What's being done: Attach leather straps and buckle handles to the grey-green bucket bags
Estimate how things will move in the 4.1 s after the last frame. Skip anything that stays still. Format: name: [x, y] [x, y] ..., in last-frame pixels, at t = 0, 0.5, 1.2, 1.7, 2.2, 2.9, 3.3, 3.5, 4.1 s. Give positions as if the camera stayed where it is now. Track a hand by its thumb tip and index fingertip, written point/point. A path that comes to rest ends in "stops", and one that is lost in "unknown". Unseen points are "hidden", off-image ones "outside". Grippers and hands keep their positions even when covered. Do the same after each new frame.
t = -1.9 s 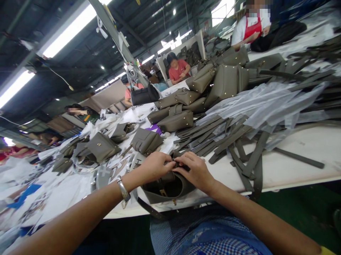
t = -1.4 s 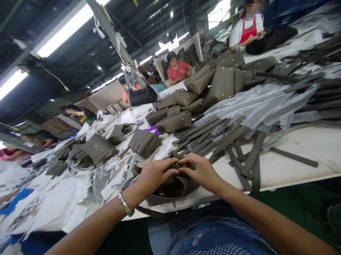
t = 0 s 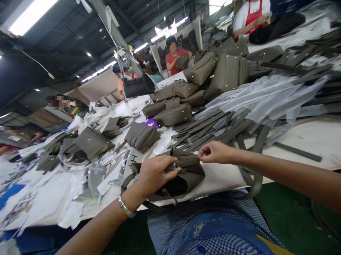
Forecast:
T-shaped tool with pale handle: hidden hidden hidden hidden hidden [200, 139] [209, 160] [200, 162] [195, 166]
left hand: [179, 169]/[177, 161] [178, 169]/[176, 161] [181, 164]/[177, 166] [181, 164]/[177, 165] stops
right hand: [202, 160]/[200, 162] [210, 159]/[208, 160] [185, 163]/[184, 163] [184, 163]/[186, 160] [195, 151]/[192, 151] [207, 142]/[201, 139] [200, 160]/[198, 160] [191, 172]/[191, 168] [188, 171]/[187, 173]

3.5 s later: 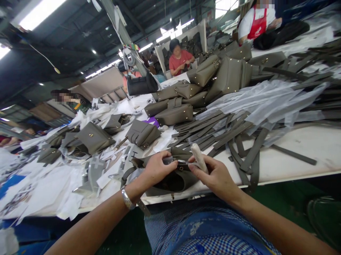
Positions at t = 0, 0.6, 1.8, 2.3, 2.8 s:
plastic-wrapped buckle handle: [131, 176] [131, 176] [146, 171] [122, 165] [84, 190]
left hand: [177, 162]/[173, 162] [176, 162]/[174, 161] [145, 164]/[155, 162] unknown
right hand: [190, 167]/[189, 164] [187, 166]/[186, 169] [138, 165]/[139, 156] [126, 147]/[131, 138] [73, 199]/[69, 163]

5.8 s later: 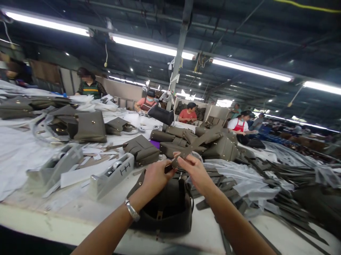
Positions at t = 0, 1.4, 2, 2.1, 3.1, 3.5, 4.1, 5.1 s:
plastic-wrapped buckle handle: [194, 157] [178, 173] [199, 160] [190, 179] [195, 178] [196, 177] [196, 160] hidden
grey-green leather strap: [189, 150] [190, 155] [209, 144] [214, 139] [173, 162] [173, 165] [162, 171] [152, 168]
left hand: [176, 170]/[175, 168] [174, 166]/[180, 160] [175, 168]/[179, 163] [175, 170]/[176, 161] [161, 170]/[160, 162] [161, 170]/[160, 164] [163, 173]/[162, 163] [153, 182]/[152, 172]
right hand: [180, 159]/[175, 156] [191, 155]/[190, 153] [183, 158]/[179, 157] [188, 153]/[187, 148] [181, 157]/[189, 167] [181, 159]/[189, 167] [164, 172]/[161, 163] [156, 165]/[153, 165]

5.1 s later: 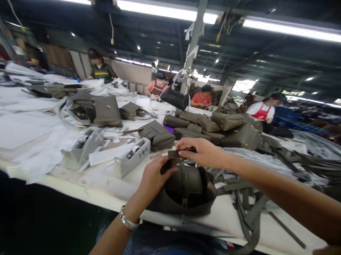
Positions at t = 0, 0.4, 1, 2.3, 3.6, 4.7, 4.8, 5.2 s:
grey-green leather strap: [175, 155] [173, 162] [170, 169] [168, 171] [164, 168] [159, 172] stops
left hand: [175, 168]/[174, 159] [172, 176]/[171, 161] [174, 174]/[168, 159] [173, 175]/[170, 167] [167, 173]/[167, 165] [149, 178]/[149, 175] [147, 179]/[149, 176] [148, 182]/[148, 180]
right hand: [180, 153]/[177, 153] [176, 157]/[181, 160] [174, 166]/[182, 172] [173, 171]/[181, 177] [171, 174]/[166, 164] [183, 185]/[178, 183] [191, 183]/[190, 184] [198, 141]/[180, 139]

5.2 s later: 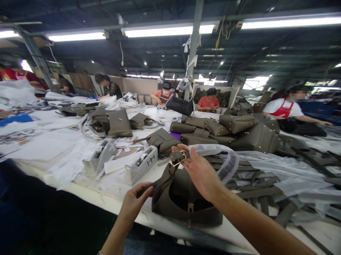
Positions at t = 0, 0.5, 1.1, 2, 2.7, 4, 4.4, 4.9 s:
grey-green bucket bag: [184, 200] [184, 200] [184, 200] [190, 200] [201, 199] [219, 201] [216, 198] [213, 194]
plastic-wrapped buckle handle: [221, 154] [218, 146] [221, 157] [225, 155] [210, 150] stops
grey-green leather strap: [164, 177] [160, 180] [185, 168] [180, 175] [181, 174] [215, 193] [207, 197] [209, 198]
left hand: [153, 187]/[154, 186] [146, 195]/[147, 194] [188, 168]/[190, 173] [185, 164]/[190, 162] [198, 155]/[194, 167] [213, 171]/[211, 167] [214, 173]/[211, 167] [213, 198]/[208, 192]
right hand: [194, 147]/[179, 145] [198, 135]/[188, 141] [232, 146]/[209, 144] [174, 195]/[171, 187] [227, 159]/[219, 153] [222, 193]/[219, 187] [215, 210]/[214, 204] [215, 210]/[213, 207]

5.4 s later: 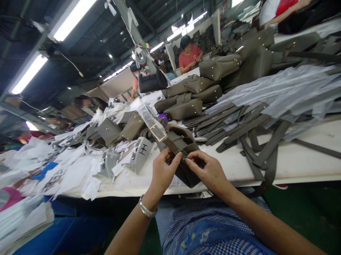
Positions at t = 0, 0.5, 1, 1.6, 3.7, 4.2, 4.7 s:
grey-green bucket bag: [182, 156] [184, 155] [187, 156] [181, 153] [154, 129] [153, 126] [153, 126]
grey-green leather strap: [181, 159] [188, 164] [189, 167] [185, 161] hidden hidden hidden
T-shaped tool with pale handle: [199, 139] [199, 139] [197, 133] [210, 162] hidden hidden [195, 153]
grey-green bucket bag: [184, 110] [184, 110] [184, 110] [184, 110] [184, 110] [185, 110] [160, 97]
left hand: [182, 154]/[180, 150] [183, 158]/[180, 154] [180, 157]/[179, 152] [182, 156]/[182, 153] [157, 117]/[157, 115] [189, 110]/[189, 101] [135, 91]/[136, 92]
right hand: [188, 160]/[188, 160] [192, 154]/[192, 159] [191, 137]/[192, 135] [195, 164]/[195, 170] unknown

